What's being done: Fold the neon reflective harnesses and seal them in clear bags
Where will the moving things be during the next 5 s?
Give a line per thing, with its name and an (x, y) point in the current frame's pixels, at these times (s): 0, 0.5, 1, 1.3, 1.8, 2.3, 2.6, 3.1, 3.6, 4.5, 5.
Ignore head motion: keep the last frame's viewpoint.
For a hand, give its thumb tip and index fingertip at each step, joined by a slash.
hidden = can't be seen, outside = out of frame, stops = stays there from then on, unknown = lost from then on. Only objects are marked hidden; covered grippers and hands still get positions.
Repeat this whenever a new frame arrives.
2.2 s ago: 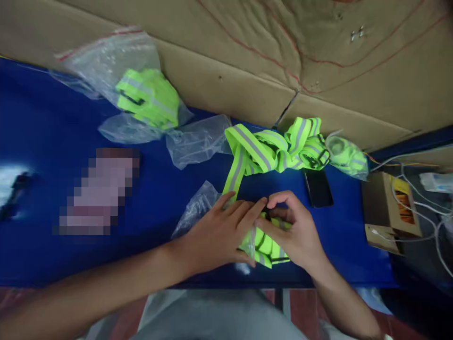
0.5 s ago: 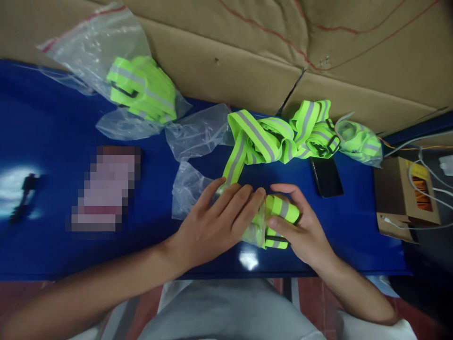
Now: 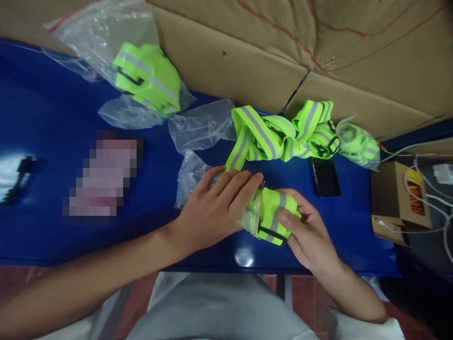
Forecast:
folded neon reflective harness: (268, 213) (258, 207) (253, 206) (245, 198) (239, 203) (216, 195) (207, 191) (196, 193) (242, 261) (263, 222) (249, 234)
clear zip bag: (207, 189) (202, 193) (206, 193) (211, 190) (218, 198) (212, 196) (213, 193) (204, 193) (241, 256) (263, 217) (249, 231)
left hand: (255, 202)/(261, 175) (248, 202)/(253, 171) (253, 202)/(257, 179) (258, 202)/(251, 167) (264, 217)/(257, 171) (261, 216)/(263, 180) (256, 208)/(275, 195) (253, 225)/(271, 184) (244, 215)/(232, 214) (232, 175)/(229, 161) (248, 190)/(250, 196)
right hand: (278, 210)/(274, 195) (265, 198)/(257, 186) (263, 201)/(257, 185) (260, 216)/(250, 192) (257, 211)/(253, 203) (269, 218)/(246, 203) (250, 218)/(253, 209) (255, 214)/(242, 203) (268, 234)/(271, 227) (300, 182)/(297, 185) (280, 194)/(277, 189)

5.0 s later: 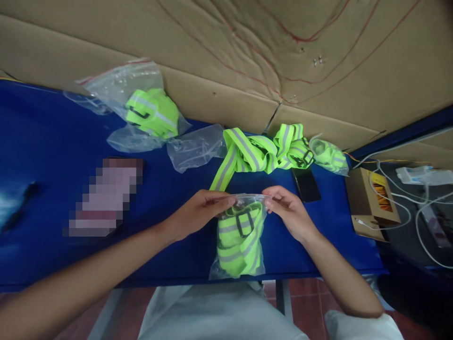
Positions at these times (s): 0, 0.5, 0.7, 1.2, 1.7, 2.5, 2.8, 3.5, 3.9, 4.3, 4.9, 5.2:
folded neon reflective harness: (240, 240) (239, 236) (244, 230) (240, 239) (232, 251) (231, 250) (232, 249) (229, 256) (231, 254) (232, 264) (227, 254) (231, 243)
clear zip bag: (240, 237) (239, 234) (244, 229) (240, 237) (232, 248) (231, 247) (231, 247) (229, 252) (231, 251) (232, 262) (227, 251) (230, 239)
left hand: (238, 199)/(240, 206) (237, 197)/(240, 197) (237, 195)/(241, 196) (239, 199)/(241, 196) (240, 207)/(244, 207) (242, 205)/(243, 204) (242, 206)/(244, 202) (244, 213)/(241, 213) (242, 211)/(246, 212) (235, 223)/(249, 217) (208, 208)/(223, 206) (110, 196)/(107, 172)
right hand: (265, 201)/(263, 198) (264, 199)/(266, 201) (269, 193)/(270, 196) (266, 200)/(268, 202) (259, 208)/(256, 212) (252, 212)/(255, 212) (255, 207)/(253, 207) (253, 214)/(252, 217) (252, 213)/(251, 216) (250, 225)/(247, 223) (261, 210)/(260, 213) (260, 202)/(259, 203)

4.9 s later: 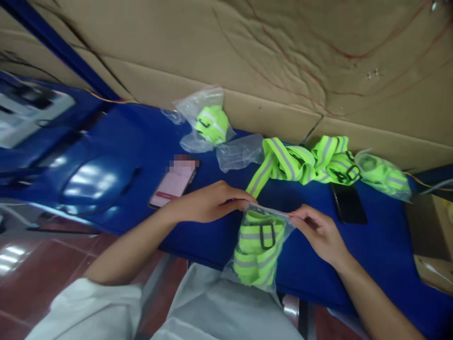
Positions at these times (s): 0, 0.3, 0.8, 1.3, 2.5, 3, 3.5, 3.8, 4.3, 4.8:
folded neon reflective harness: (258, 248) (261, 240) (259, 243) hidden (223, 145) stops
clear zip bag: (258, 246) (260, 238) (260, 239) hidden (226, 144) stops
neon reflective harness with black buckle: (285, 161) (285, 161) (285, 161) (285, 161) (263, 213) (243, 190) (253, 182) (240, 210) (242, 222) (259, 210)
left hand: (245, 204)/(257, 205) (177, 181)/(177, 164) (250, 240)/(243, 190) unknown
right hand: (292, 217)/(290, 220) (292, 209)/(290, 211) (296, 215)/(291, 215) (307, 211)/(294, 211) (267, 268)/(265, 236) (281, 227)/(287, 191) (321, 194)/(328, 183) (279, 204)/(278, 191) (301, 200)/(301, 183) (317, 182)/(305, 187)

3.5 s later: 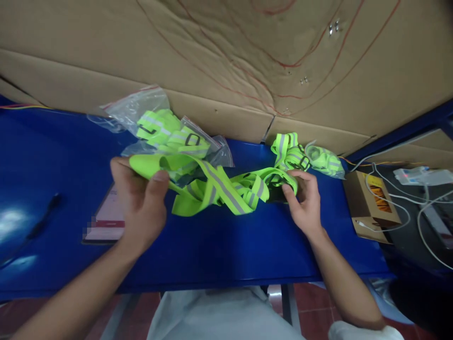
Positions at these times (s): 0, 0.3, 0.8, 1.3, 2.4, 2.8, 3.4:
neon reflective harness with black buckle: (219, 187) (207, 219) (213, 232) (229, 215) (258, 153) (268, 214) (266, 217)
right hand: (281, 187)/(286, 176) (247, 204)/(245, 191) (266, 196)/(264, 180) (277, 177)/(269, 183) (287, 209)/(314, 121) (323, 161)/(325, 112) (305, 180)/(324, 96)

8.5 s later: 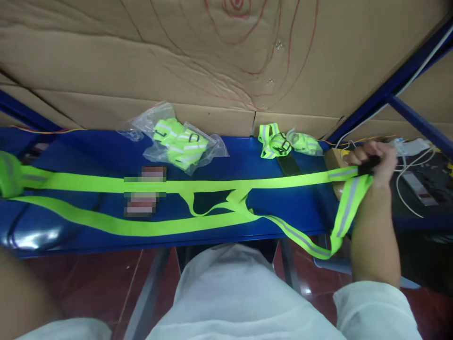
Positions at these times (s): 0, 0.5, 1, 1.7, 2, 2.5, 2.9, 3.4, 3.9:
neon reflective harness with black buckle: (216, 200) (214, 205) (226, 205) stops
right hand: (383, 139)/(377, 153) (297, 163)/(303, 173) (300, 186)/(304, 179) stops

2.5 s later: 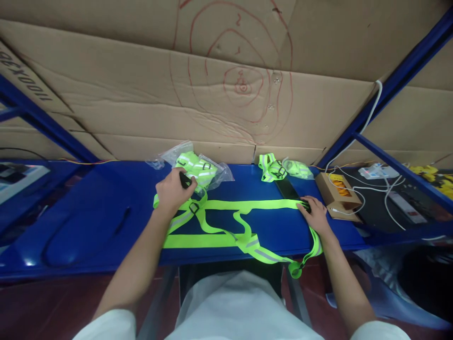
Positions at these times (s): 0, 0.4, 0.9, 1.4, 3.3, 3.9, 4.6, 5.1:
neon reflective harness with black buckle: (234, 225) (234, 227) (234, 227) (233, 227) (245, 230) (256, 225) stops
left hand: (193, 179)/(183, 172) (191, 175)/(174, 158) stops
right hand: (299, 205)/(300, 200) (299, 205)/(302, 200) (299, 205)/(302, 200) (299, 204)/(302, 200) (345, 187)/(347, 168) (270, 181)/(263, 158) (266, 177)/(261, 155) (244, 193)/(247, 168)

